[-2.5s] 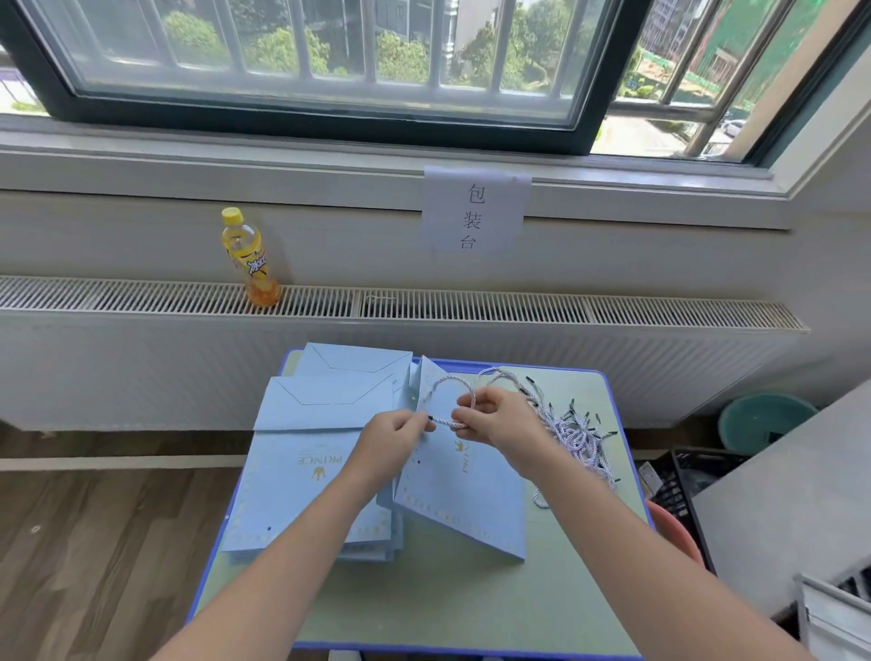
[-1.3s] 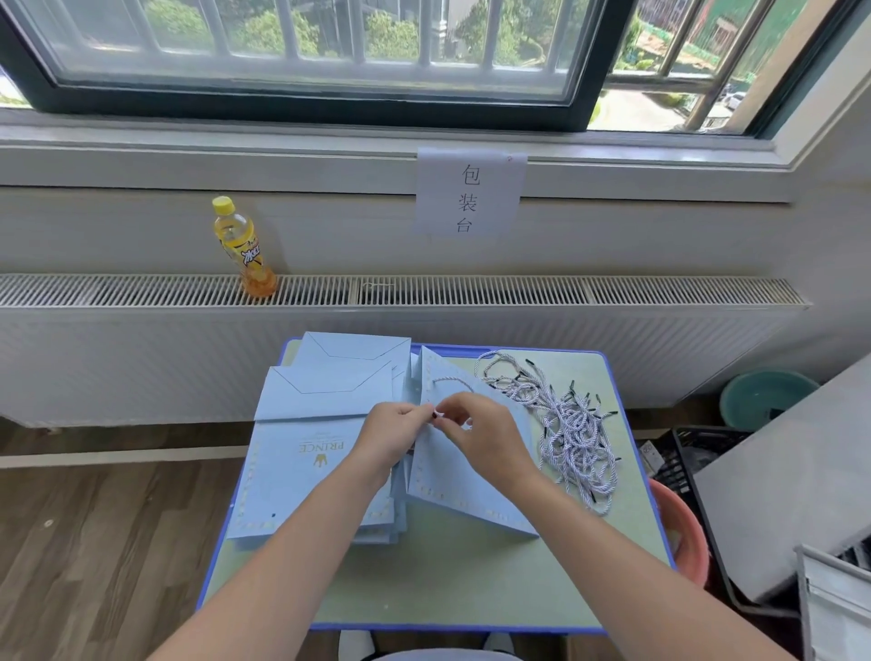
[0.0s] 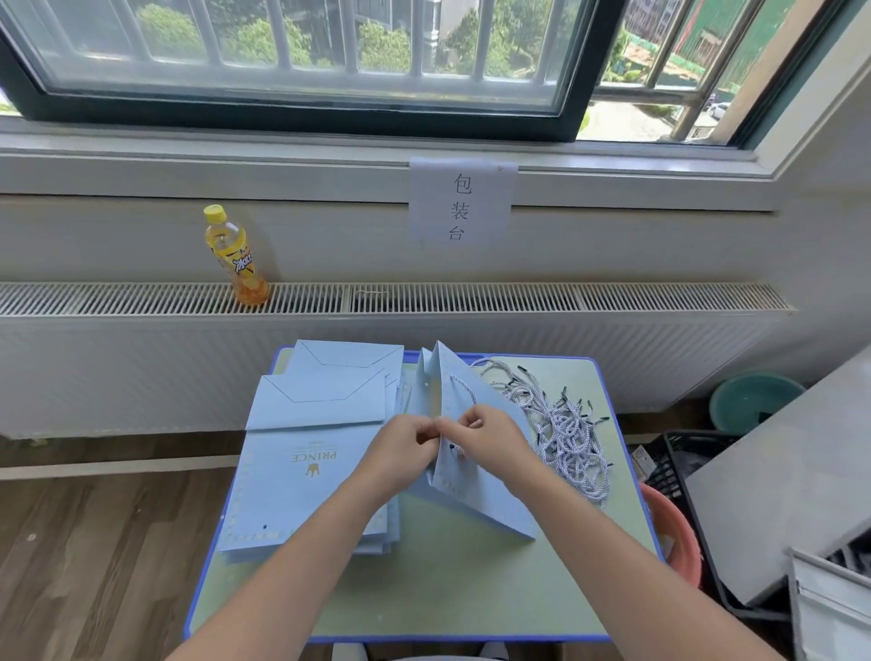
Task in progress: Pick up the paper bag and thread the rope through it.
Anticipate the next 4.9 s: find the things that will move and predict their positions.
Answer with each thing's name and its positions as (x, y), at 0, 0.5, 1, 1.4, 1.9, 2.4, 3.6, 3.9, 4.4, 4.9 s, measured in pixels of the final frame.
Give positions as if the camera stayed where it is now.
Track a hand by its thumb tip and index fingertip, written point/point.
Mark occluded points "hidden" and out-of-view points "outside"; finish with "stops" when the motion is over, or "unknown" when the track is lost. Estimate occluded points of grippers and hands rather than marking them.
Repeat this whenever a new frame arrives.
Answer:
light blue paper bag: (474, 450) (494, 440) (498, 424) (524, 400) (498, 464) (451, 495) (438, 516) stops
white twisted rope handle: (465, 395) (491, 431) (515, 408) hidden hidden hidden hidden hidden hidden hidden
white twisted rope handle: hidden hidden hidden hidden hidden hidden (452, 463) (451, 468) (450, 474) (442, 497)
left hand: (434, 440)/(449, 455) (466, 428)/(473, 441) (465, 403)/(483, 396) (492, 391)/(502, 397) (528, 376)/(511, 380) (437, 414)/(428, 425) (449, 435)/(451, 446) (436, 422)/(442, 446) (446, 446)/(448, 458) (437, 451)/(437, 463)
right hand: (435, 421)/(458, 433) (491, 421)/(489, 423) (526, 406)/(519, 414) (552, 368)/(554, 380) (570, 416)/(565, 437) (529, 463)/(544, 466) (453, 419)/(453, 413) (450, 432)/(454, 423) (455, 447)/(445, 448) (440, 408)/(441, 421)

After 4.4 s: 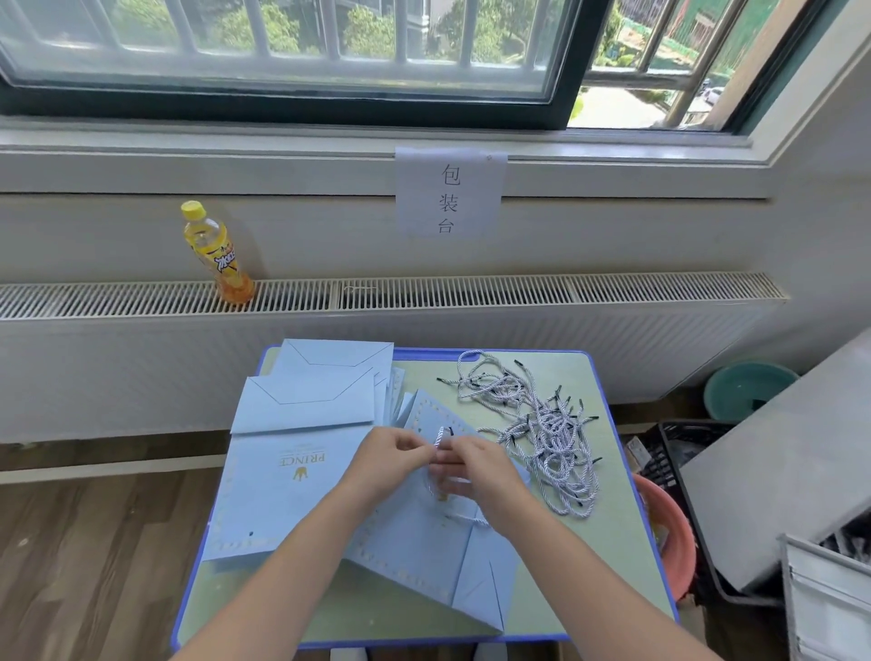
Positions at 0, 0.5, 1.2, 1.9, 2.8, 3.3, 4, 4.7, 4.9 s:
light blue paper bag: (435, 521) (432, 520) (431, 511) (447, 477) (472, 467) (483, 480) (467, 478) stops
white twisted rope handle: (440, 477) (431, 500) (455, 471) (462, 442) (481, 403) (483, 408) (438, 441) (450, 413) (451, 407)
left hand: (435, 448)/(437, 461) (426, 453)/(426, 466) (412, 430)/(434, 419) (420, 417)/(453, 413) (441, 399)/(442, 404) (484, 440)/(455, 453) (412, 452)/(439, 460) (457, 461)/(447, 448) (451, 450)/(436, 438)
right hand: (445, 448)/(435, 449) (429, 408)/(431, 422) (439, 435)/(439, 438) (437, 395)/(437, 400) (501, 412)/(494, 401) (475, 412)/(478, 405) (446, 408)/(448, 404) (462, 393)/(463, 392) (460, 394)/(458, 393)

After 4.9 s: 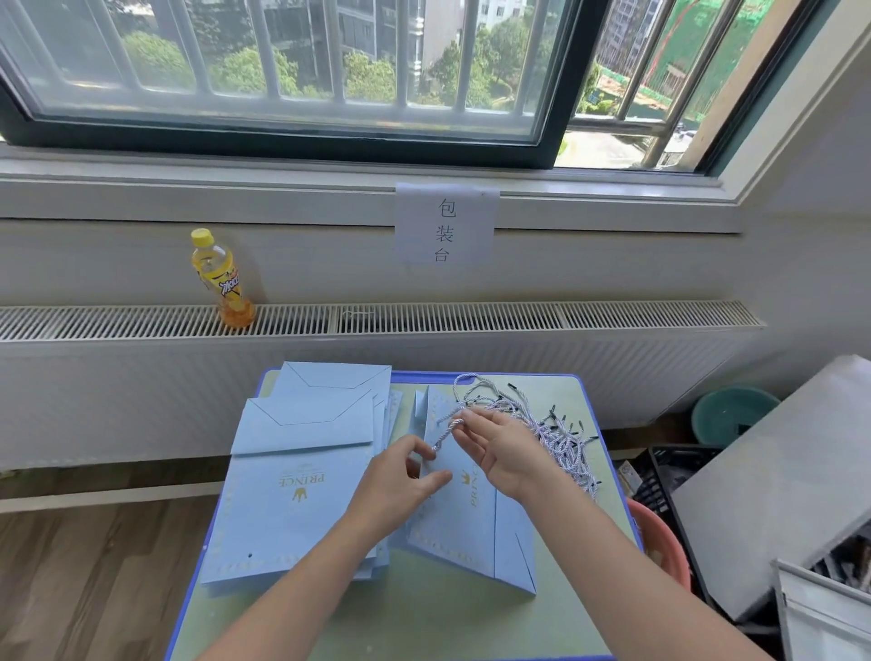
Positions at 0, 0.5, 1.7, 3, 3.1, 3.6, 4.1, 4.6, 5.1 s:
light blue paper bag: (470, 496) (470, 496) (470, 496) (463, 471) (463, 468) (470, 459) (473, 463) (476, 456) (471, 454)
white twisted rope handle: (450, 425) (451, 435) (445, 440) (453, 427) (448, 427) (467, 423) (466, 467) (466, 460) (474, 441)
left hand: (451, 467)/(435, 455) (447, 454)/(436, 459) (444, 465)/(443, 469) (418, 450)/(426, 446) (418, 449)/(427, 447) (426, 464)/(461, 440) (457, 479)/(462, 474) (431, 458)/(452, 459) (472, 418)/(456, 437)
right hand: (459, 413)/(457, 412) (460, 418)/(458, 420) (451, 454)/(449, 455) (439, 467)/(442, 472) (439, 466)/(443, 471) (432, 466)/(450, 476) (471, 471)/(471, 474) (489, 459)/(493, 459) (475, 455)/(481, 459)

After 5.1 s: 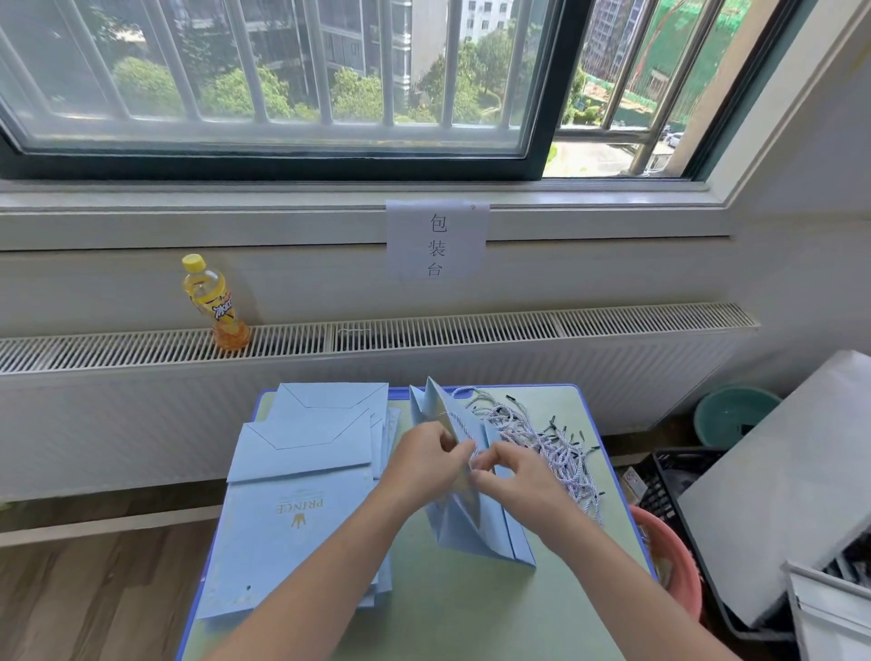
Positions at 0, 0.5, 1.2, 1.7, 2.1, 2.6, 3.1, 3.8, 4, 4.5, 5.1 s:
light blue paper bag: (470, 474) (471, 486) (458, 477) (463, 467) (489, 455) (525, 451) (530, 453) (543, 452) (550, 456) (502, 439) (492, 493)
white twisted rope handle: hidden hidden hidden hidden (457, 434) (470, 438) (492, 442) (527, 448) (538, 449) (505, 461) (486, 489)
white twisted rope handle: (472, 461) (481, 466) (465, 437) hidden hidden hidden hidden hidden hidden hidden hidden
left hand: (469, 437)/(454, 457) (458, 454)/(449, 476) (438, 440)/(434, 457) (444, 434)/(446, 458) (448, 400)/(451, 372) (454, 417)/(479, 414) (515, 475)/(520, 463) (533, 488)/(536, 492) (521, 476)/(531, 463) (474, 398)/(464, 397) (434, 407)/(430, 409)
right hand: (474, 475)/(479, 479) (477, 437)/(475, 446) (453, 498)/(456, 496) (459, 444)/(460, 433) (506, 435)/(494, 401) (550, 442)/(525, 393) (553, 443)/(533, 408) (534, 442)/(546, 444) (570, 437)/(582, 449) (552, 417)/(555, 406) (534, 432)/(536, 435)

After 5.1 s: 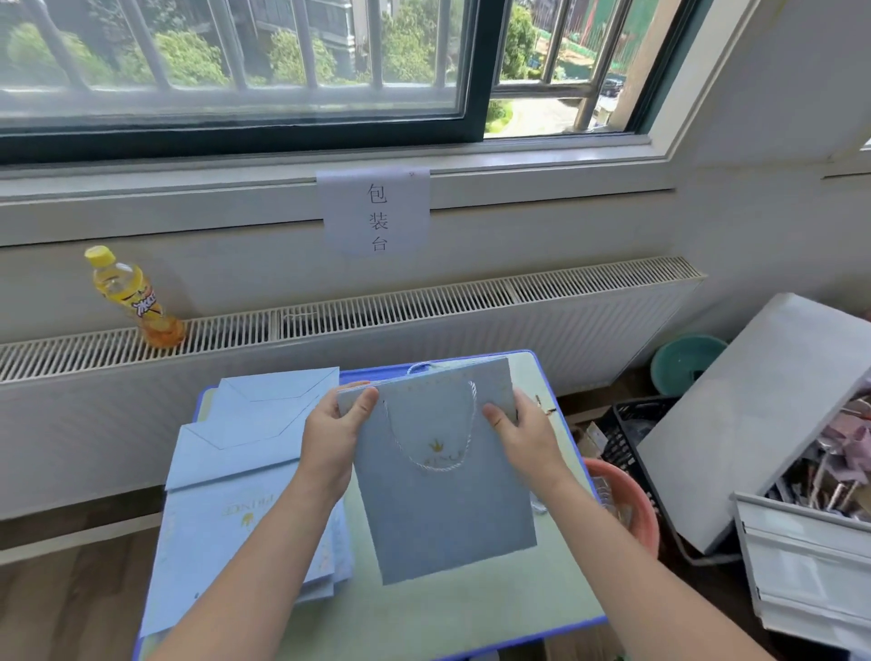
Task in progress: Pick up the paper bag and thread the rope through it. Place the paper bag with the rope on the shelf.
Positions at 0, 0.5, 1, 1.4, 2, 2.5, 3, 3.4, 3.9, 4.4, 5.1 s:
light blue paper bag: (442, 470) (432, 526) (426, 526) (431, 528) (436, 534) (395, 521) outside hidden hidden hidden hidden
white twisted rope handle: (435, 467) (430, 504) (425, 513) (423, 490) (439, 490) (383, 488) outside hidden hidden hidden hidden
left hand: (375, 390)/(373, 392) (396, 535)/(361, 487) (430, 573)/(419, 530) (420, 505)/(403, 475) (432, 529)/(420, 472) (310, 507)/(311, 526) outside unknown
right hand: (482, 405)/(485, 407) (468, 479)/(488, 440) (457, 536)/(452, 495) (438, 495)/(436, 458) (479, 480)/(474, 481) (430, 416)/(437, 435) outside outside unknown

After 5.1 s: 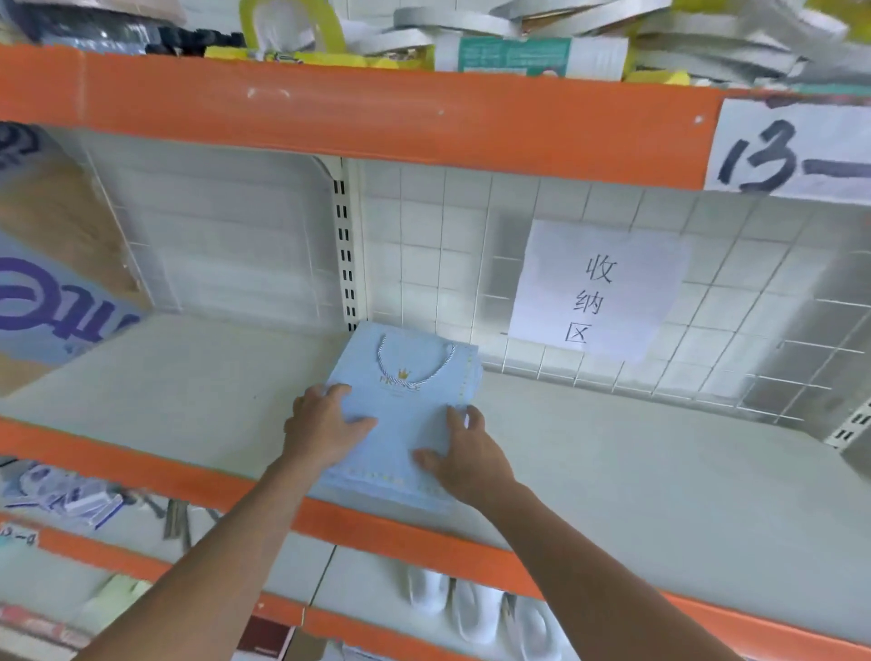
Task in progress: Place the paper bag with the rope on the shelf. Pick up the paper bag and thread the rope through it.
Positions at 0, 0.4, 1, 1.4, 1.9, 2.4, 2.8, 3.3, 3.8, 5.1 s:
left hand: (374, 420)/(348, 390) (380, 428)/(348, 397) (537, 491)/(518, 433) outside unknown
right hand: (415, 449)/(449, 406) (409, 462)/(444, 419) (608, 527)/(629, 467) outside unknown

